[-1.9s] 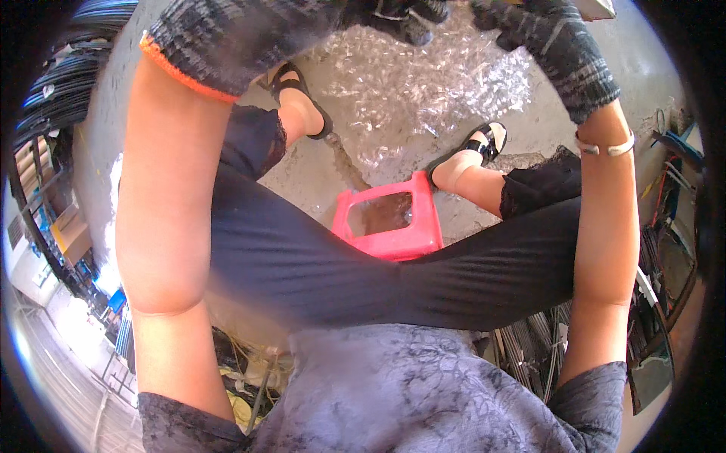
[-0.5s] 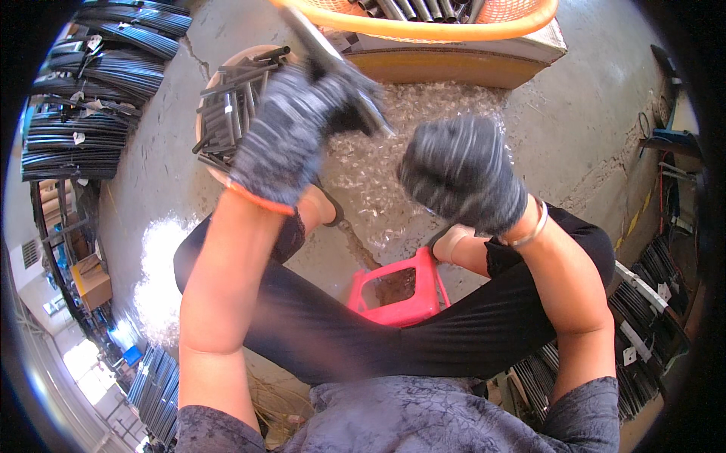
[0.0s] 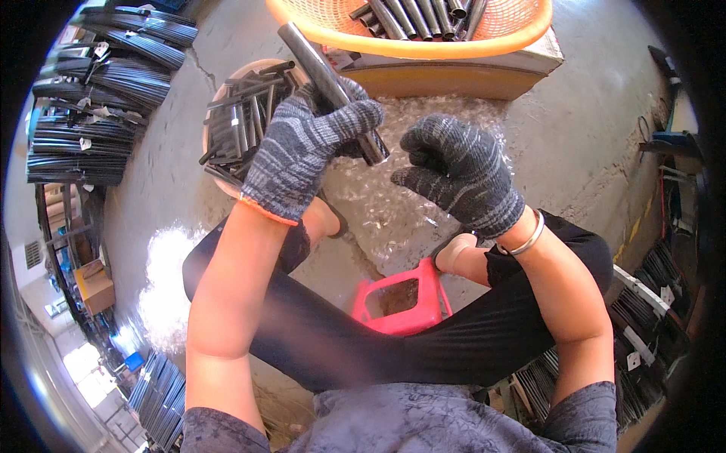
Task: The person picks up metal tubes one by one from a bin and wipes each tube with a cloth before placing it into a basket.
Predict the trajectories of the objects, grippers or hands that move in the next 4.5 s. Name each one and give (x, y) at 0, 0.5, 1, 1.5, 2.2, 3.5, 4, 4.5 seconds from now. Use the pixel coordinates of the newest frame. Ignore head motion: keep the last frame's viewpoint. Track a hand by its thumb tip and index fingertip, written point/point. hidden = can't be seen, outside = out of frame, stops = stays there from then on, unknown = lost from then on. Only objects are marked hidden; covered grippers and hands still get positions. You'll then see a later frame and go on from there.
dark metal tube: (334, 94) (351, 95) (322, 73) (319, 84) (357, 79) (310, 78) (325, 80) (336, 72)
left hand: (371, 108)/(363, 97) (378, 110)/(382, 104) (355, 86)/(357, 78) (358, 104)/(351, 94) (396, 114)/(380, 94) (336, 87)/(345, 68) (349, 91)/(354, 79) (362, 89)/(363, 76)
right hand: (406, 176)/(413, 150) (414, 164)/(411, 157) (455, 132)/(463, 101) (394, 164)/(379, 138) (401, 167)/(405, 147) (521, 37)/(528, 25) (514, 34)/(520, 19) (517, 87)/(514, 84)

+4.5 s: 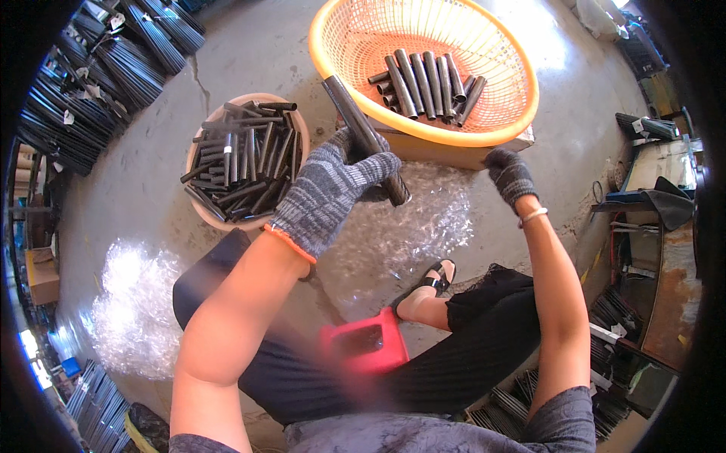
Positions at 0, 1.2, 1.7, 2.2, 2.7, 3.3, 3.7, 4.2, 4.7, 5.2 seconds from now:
dark metal tube: (366, 139) (342, 136) (339, 134) (341, 141) (309, 135) (308, 131) (332, 134) (338, 136) (332, 137) (352, 139)
left hand: (388, 160)/(385, 147) (371, 156)/(363, 147) (366, 153)/(360, 144) (367, 158)/(369, 138) (332, 138)/(330, 122) (333, 139)/(328, 129) (365, 147)/(352, 140) (370, 145)/(354, 140) (360, 143)/(356, 139) (382, 145)/(360, 138)
right hand: (487, 163)/(485, 159) (402, 196)/(397, 186) (402, 186)/(399, 176) (411, 176)/(413, 168) (420, 178)/(423, 172) (407, 185)/(406, 174) (402, 192)/(397, 182) (399, 191)/(395, 181) (410, 185)/(406, 173) (403, 202)/(400, 191)

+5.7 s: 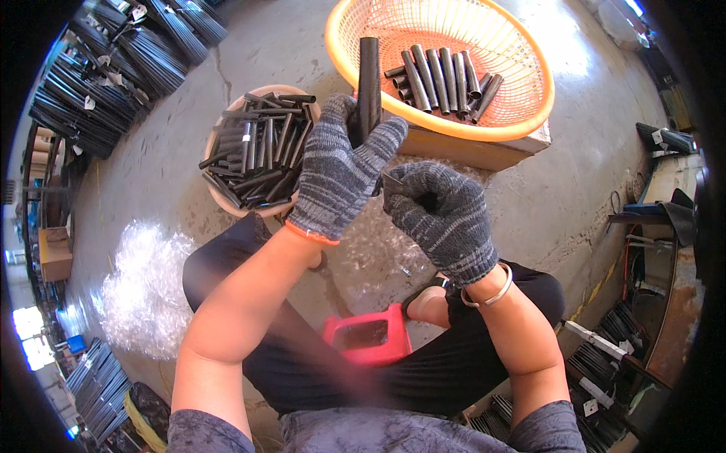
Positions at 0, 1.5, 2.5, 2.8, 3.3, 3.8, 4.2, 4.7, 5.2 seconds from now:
dark metal tube: (370, 113) (325, 106) (228, 109) (234, 106) (199, 79) hidden hidden hidden hidden
small reddish blade: (391, 179) hidden hidden (441, 200) (417, 201) (412, 207) (410, 209) (419, 216) (432, 211)
left hand: (400, 128)/(373, 119) (339, 105)/(351, 95) (222, 101)/(237, 93) (230, 100)/(240, 94) (210, 74)/(210, 72) (251, 157)/(239, 143) (258, 151)/(256, 122) (404, 84)/(422, 73) (425, 98)/(437, 96)
right hand: (396, 201)/(393, 186) (433, 177)/(436, 172) (470, 226)/(467, 224) (446, 201)/(451, 200) (429, 197)/(437, 195) (431, 202)/(425, 202) (431, 205)/(424, 203) (438, 216)/(431, 211) (449, 210)/(442, 208)

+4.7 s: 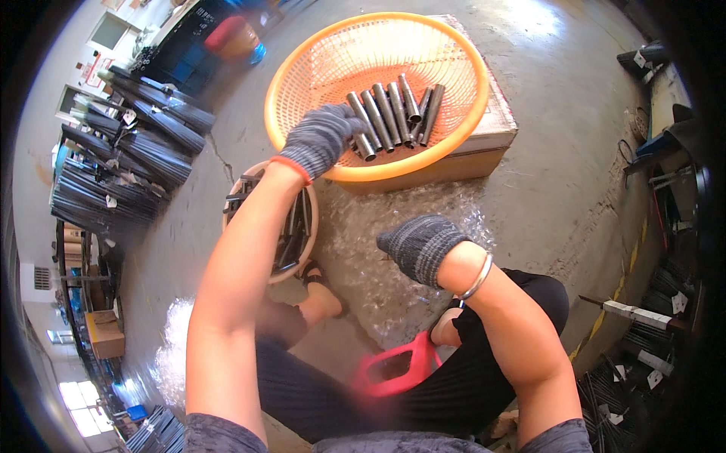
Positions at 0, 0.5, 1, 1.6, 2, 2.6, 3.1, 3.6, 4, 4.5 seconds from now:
dark metal tube: (360, 134) (361, 124) (360, 126) (262, 191) (302, 213) (330, 250) (328, 255) (322, 259) (314, 271) (292, 256)
small reddish blade: (385, 257) (397, 249) (402, 257) (469, 186) hidden hidden hidden hidden hidden hidden
left hand: (344, 139)/(356, 122) (370, 143)/(380, 136) (376, 145)/(380, 133) (254, 207)/(249, 200) (296, 235)/(286, 230) (350, 249)/(345, 216) (353, 251)/(354, 230) (343, 257)/(349, 232) (340, 261)/(348, 241) (310, 252)/(321, 234)
right hand: (402, 253)/(397, 249) (411, 244)/(408, 243) (403, 253)/(411, 244) (475, 184)/(478, 185) (470, 161)/(468, 162) (351, 226)/(349, 213) (379, 231)/(374, 219) (365, 234)/(361, 222) (397, 221)/(395, 213) (468, 225)/(473, 222)

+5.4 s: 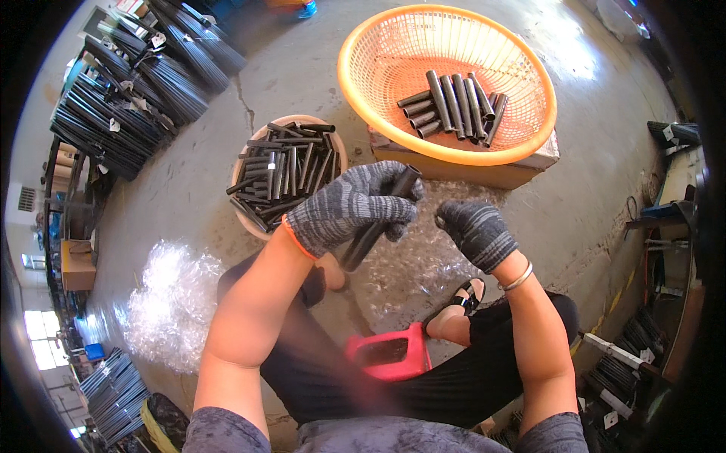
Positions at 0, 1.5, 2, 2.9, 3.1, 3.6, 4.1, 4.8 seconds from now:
left hand: (410, 209)/(415, 193) (412, 193)/(415, 195) (415, 197)/(424, 193) (407, 205)/(416, 197) (404, 208)/(415, 200) (402, 206)/(414, 198) (401, 209)/(411, 197) (405, 227)/(413, 212)
right hand: (448, 224)/(446, 219) (438, 193)/(425, 178) (442, 213)/(436, 187) (455, 220)/(454, 206) (422, 217)/(418, 211) (440, 217)/(437, 198) (454, 216)/(453, 202) (424, 220)/(421, 195)

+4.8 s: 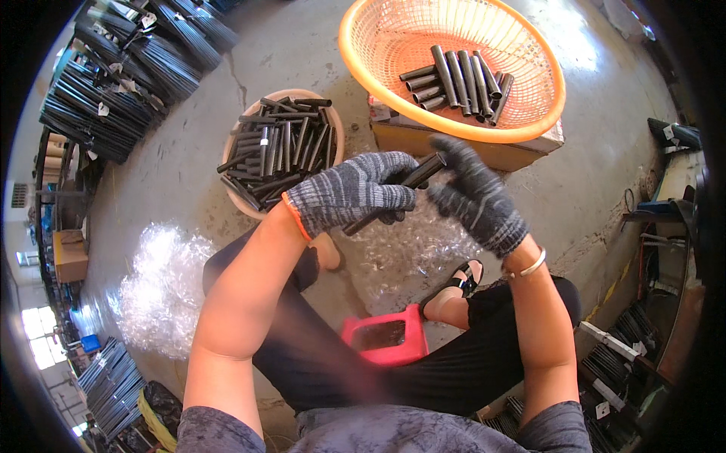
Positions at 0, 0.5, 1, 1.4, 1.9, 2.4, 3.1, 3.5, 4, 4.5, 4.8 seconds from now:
dark metal tube: (394, 194) (396, 198) (392, 194) (394, 192) (396, 191) (413, 192) (429, 174) (411, 189) (399, 186) (399, 196) (395, 183)
left hand: (412, 204)/(419, 189) (410, 212)/(421, 194) (399, 209)/(414, 188) (402, 209)/(414, 189) (399, 212)/(417, 184) (413, 211)/(435, 173) (432, 208)/(440, 160) (416, 218)/(424, 195) (400, 215)/(412, 187) (403, 219)/(409, 196) (401, 210)/(410, 187)
right hand: (430, 197)/(426, 171) (433, 205)/(429, 174) (424, 204)/(418, 189) (424, 208)/(418, 176) (414, 205)/(407, 184) (436, 199)/(428, 184) (435, 185)/(435, 172) (471, 182)/(465, 161) (451, 189)/(446, 171) (426, 212)/(418, 191) (453, 193)/(447, 157)

